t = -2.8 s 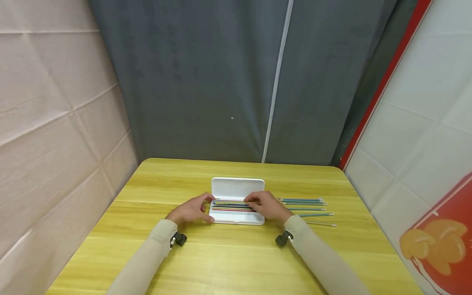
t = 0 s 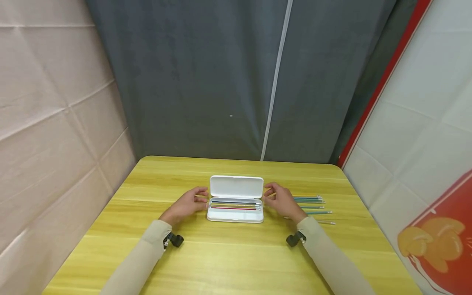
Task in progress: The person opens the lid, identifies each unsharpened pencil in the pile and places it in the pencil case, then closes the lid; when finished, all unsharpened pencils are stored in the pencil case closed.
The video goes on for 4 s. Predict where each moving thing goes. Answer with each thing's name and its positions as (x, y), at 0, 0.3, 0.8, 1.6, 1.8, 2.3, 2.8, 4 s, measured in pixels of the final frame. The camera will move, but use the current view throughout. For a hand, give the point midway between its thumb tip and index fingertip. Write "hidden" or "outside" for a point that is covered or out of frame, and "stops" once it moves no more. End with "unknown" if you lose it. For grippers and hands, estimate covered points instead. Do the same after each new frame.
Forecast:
white hinged pencil case: (236, 199) (236, 199) (236, 199) (235, 207) stops
left hand: (207, 198) (207, 196) (208, 196) (208, 196) (210, 199) (209, 205) (211, 208) (213, 211)
right hand: (264, 194) (262, 195) (261, 196) (262, 201) (261, 202) (259, 209) (258, 211) (258, 215)

